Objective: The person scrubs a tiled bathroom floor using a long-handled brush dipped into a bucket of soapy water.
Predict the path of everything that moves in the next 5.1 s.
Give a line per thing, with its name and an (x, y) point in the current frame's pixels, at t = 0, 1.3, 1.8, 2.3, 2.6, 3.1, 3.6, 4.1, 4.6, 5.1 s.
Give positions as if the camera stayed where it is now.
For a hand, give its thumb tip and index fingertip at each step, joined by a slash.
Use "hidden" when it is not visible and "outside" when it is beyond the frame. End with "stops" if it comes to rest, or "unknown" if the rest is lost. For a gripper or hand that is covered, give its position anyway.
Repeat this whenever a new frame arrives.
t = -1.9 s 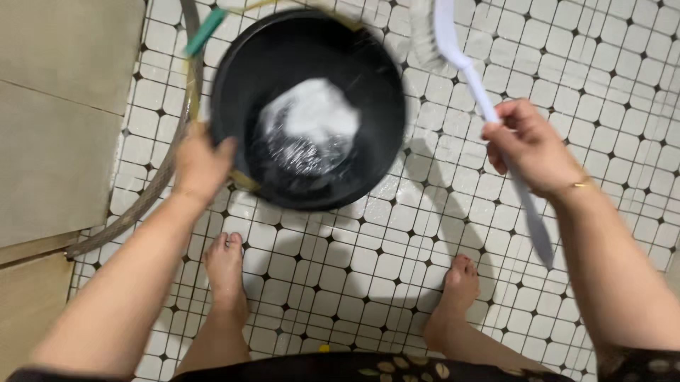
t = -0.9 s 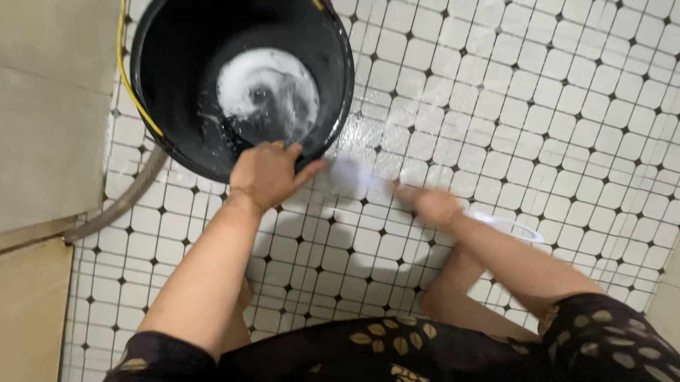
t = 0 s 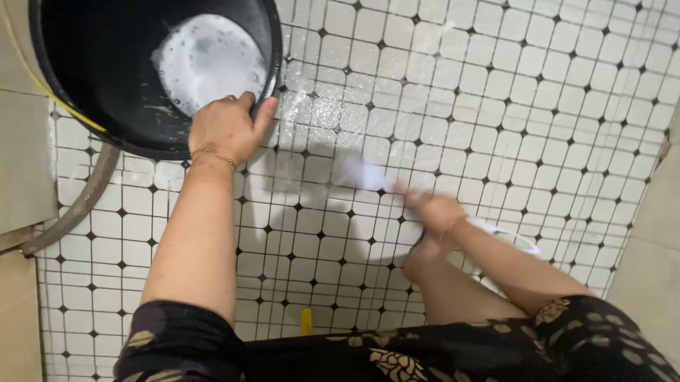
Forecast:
black bucket with yellow handle: (159, 53) (191, 57) (191, 54) (177, 36) (184, 18) (188, 9) (190, 9) (194, 3) outside outside
long-handled lavender scrub brush: (416, 198) (468, 223) (500, 159) (510, 94) (398, 100) (420, 63) (462, 12) outside outside (504, 36)
left hand: (272, 100)/(250, 112) (289, 101)/(263, 106) (294, 96)/(269, 99) (295, 90)/(267, 101) (301, 82)/(276, 90) (306, 80)/(280, 90) (304, 82)/(276, 96) (309, 83)/(277, 91) (310, 80)/(279, 92) (288, 67)/(261, 79)
right hand: (421, 214)/(415, 195) (477, 239)/(472, 226) (496, 185)/(504, 158) (490, 108)/(494, 101) (419, 114)/(415, 101) (417, 84)/(418, 84) (447, 42)/(449, 8) outside outside (493, 68)/(503, 21)

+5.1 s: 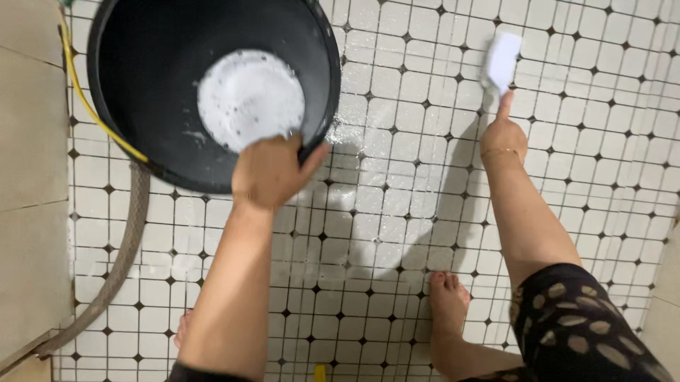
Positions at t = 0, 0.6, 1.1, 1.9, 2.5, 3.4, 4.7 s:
black bucket with yellow handle: (215, 80) (266, 79) (243, 25) stops
long-handled lavender scrub brush: (503, 106) (341, 223) (252, 220) (220, 202) (193, 193) (295, 272) (172, 159)
grey-brown rubber hose: (138, 202) (138, 202) (138, 202) (111, 195) (106, 198) (76, 220) (71, 212)
left hand: (326, 148)/(295, 154) (347, 174)/(324, 162) (119, 321)/(117, 311) (74, 277)/(66, 268) (86, 282)/(63, 271) (88, 261)/(78, 244) (134, 265)/(131, 259)
right hand: (494, 132)/(501, 93) (290, 234)/(286, 211) (263, 237)/(240, 205) (228, 212)/(229, 203) (207, 205)/(188, 184) (308, 269)/(282, 255) (180, 172)/(172, 146)

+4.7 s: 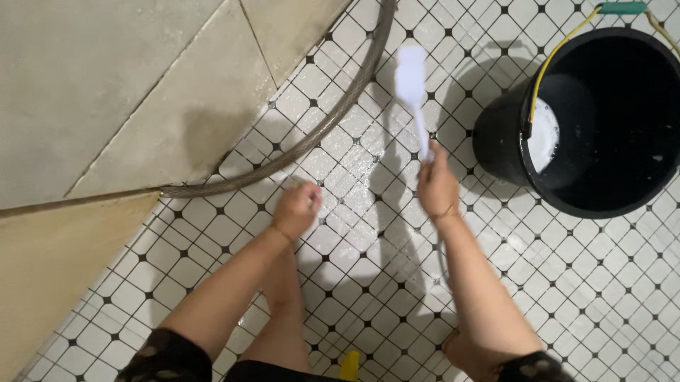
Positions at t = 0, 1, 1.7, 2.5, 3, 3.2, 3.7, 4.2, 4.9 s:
long-handled lavender scrub brush: (425, 154) (458, 88) (336, 121) (337, 24) (268, 165) (346, 151) (399, 146) (452, 86) (453, 47)
grey-brown rubber hose: (319, 133) (299, 134) (301, 129) (301, 129) (301, 129) (301, 129) (309, 128) (312, 131) (319, 124)
left hand: (320, 198)/(319, 192) (294, 154)/(292, 135) (343, 135)/(336, 136) (336, 37)/(330, 39) (268, 186)/(270, 188) (330, 181)/(325, 180) (322, 122)/(320, 108) (327, 132)/(317, 118) (327, 133)/(317, 114)
right hand: (425, 165)/(431, 146) (442, 102)/(455, 70) (345, 111)/(340, 107) (364, 168)/(359, 166) (335, 169)/(335, 155) (357, 152)/(368, 130) (393, 145)/(398, 141) (440, 101)/(448, 79) (452, 69)/(454, 65)

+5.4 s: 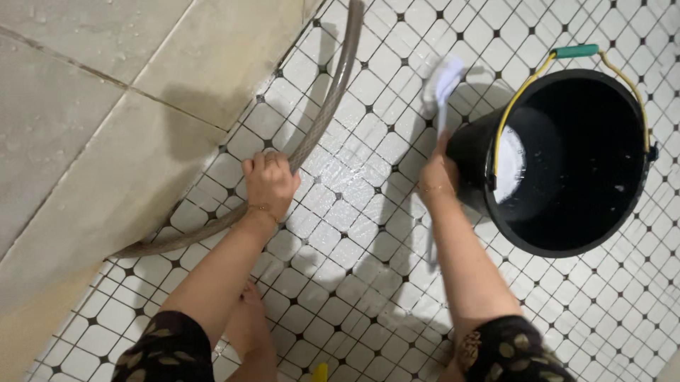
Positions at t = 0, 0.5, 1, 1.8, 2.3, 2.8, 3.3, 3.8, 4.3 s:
black bucket with yellow handle: (558, 162) (558, 162) (558, 162) (556, 199) (603, 259) (534, 212) (497, 209) (489, 205) (515, 203)
long-handled lavender scrub brush: (439, 151) (380, 231) (404, 304) (639, 371) (576, 299) (639, 315) (559, 285) (510, 295) (475, 262)
grey-brown rubber hose: (285, 172) (262, 181) (267, 196) (279, 193) stops
left hand: (297, 174)/(283, 160) (296, 169)/(279, 153) (324, 198)/(313, 180) (488, 232)/(456, 199) (502, 282)/(497, 229) (449, 229)/(443, 209) (439, 216)/(423, 179) (426, 196)/(416, 161) (463, 235)/(434, 242)
right hand: (428, 162)/(431, 137) (392, 256)/(376, 222) (413, 310)/(394, 279) (631, 379)/(639, 365) (568, 289)/(567, 261) (649, 318)/(621, 307) (556, 300)/(562, 277) (506, 307)/(507, 306) (476, 281)/(475, 274)

